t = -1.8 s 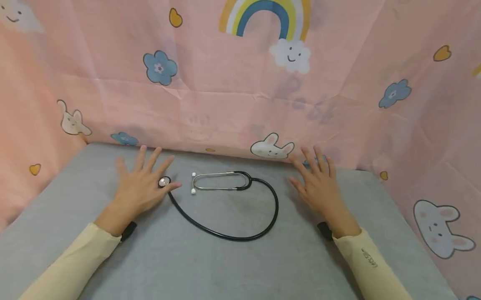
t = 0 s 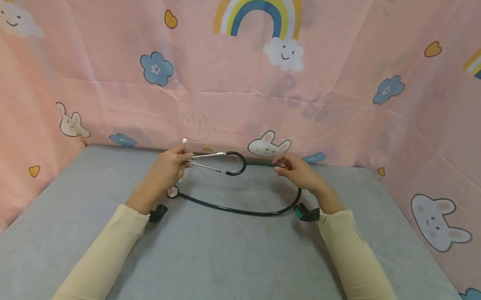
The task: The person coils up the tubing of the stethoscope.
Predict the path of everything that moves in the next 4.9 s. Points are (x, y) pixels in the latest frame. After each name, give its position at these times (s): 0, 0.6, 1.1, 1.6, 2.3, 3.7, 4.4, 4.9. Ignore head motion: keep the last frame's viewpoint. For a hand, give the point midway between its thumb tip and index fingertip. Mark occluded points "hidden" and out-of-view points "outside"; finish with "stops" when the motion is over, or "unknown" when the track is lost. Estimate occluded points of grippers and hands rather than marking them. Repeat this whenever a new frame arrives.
black and silver stethoscope: (235, 173) (245, 181) (266, 204) (269, 191) (245, 163) (235, 176) (258, 190) (250, 169)
left hand: (202, 163) (212, 168) (237, 186) (249, 193) (232, 168) (235, 182) (248, 195) (240, 171)
right hand: (280, 166) (291, 148) (269, 164) (260, 167) (233, 182) (243, 175) (263, 175) (242, 180)

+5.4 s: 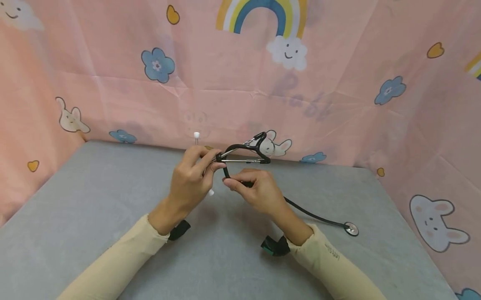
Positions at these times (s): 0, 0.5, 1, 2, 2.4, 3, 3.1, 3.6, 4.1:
black and silver stethoscope: (238, 150) (220, 136) (233, 154) (252, 188) (255, 191) (256, 187) (258, 187) (256, 188) (238, 163)
left hand: (231, 158) (214, 146) (226, 159) (247, 192) (249, 195) (252, 188) (254, 190) (250, 190) (237, 168)
right hand: (231, 182) (239, 174) (245, 174) (257, 180) (257, 178) (256, 171) (256, 172) (264, 160) (246, 171)

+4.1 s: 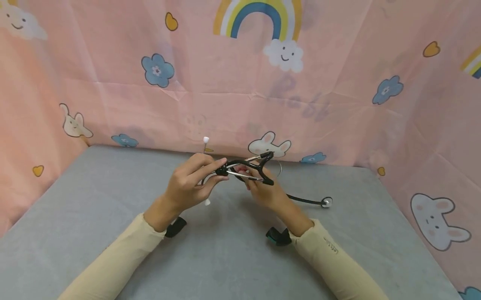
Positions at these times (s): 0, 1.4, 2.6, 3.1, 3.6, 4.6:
black and silver stethoscope: (237, 164) (220, 150) (252, 194) (255, 198) (249, 193) (225, 158)
left hand: (235, 169) (216, 152) (251, 194) (251, 200) (248, 199) (225, 162)
right hand: (245, 172) (230, 192) (258, 178) (261, 180) (254, 171) (249, 177)

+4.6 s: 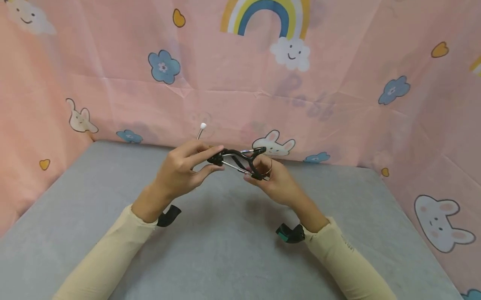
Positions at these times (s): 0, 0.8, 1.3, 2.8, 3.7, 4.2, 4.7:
black and silver stethoscope: (231, 156) (226, 149) (219, 143) (240, 176) (251, 189) (249, 189) (228, 158)
left hand: (231, 160) (227, 152) (219, 144) (243, 180) (251, 189) (250, 186) (233, 160)
right hand: (254, 175) (234, 188) (238, 176) (255, 172) (257, 166) (258, 163) (251, 166)

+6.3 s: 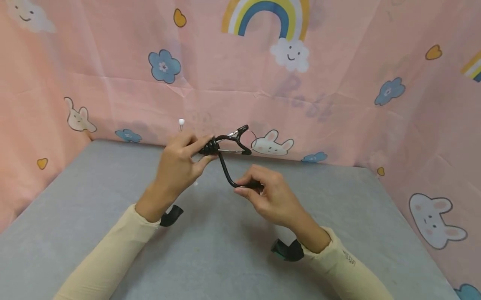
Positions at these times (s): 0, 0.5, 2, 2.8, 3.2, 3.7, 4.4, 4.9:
black and silver stethoscope: (219, 144) (243, 178) (230, 150) (236, 161) (234, 158) (236, 157) (239, 158) (234, 155)
left hand: (223, 147) (245, 178) (235, 154) (243, 163) (240, 159) (241, 156) (244, 158) (239, 156)
right hand: (243, 188) (259, 172) (244, 183) (253, 176) (254, 172) (255, 170) (262, 164) (268, 158)

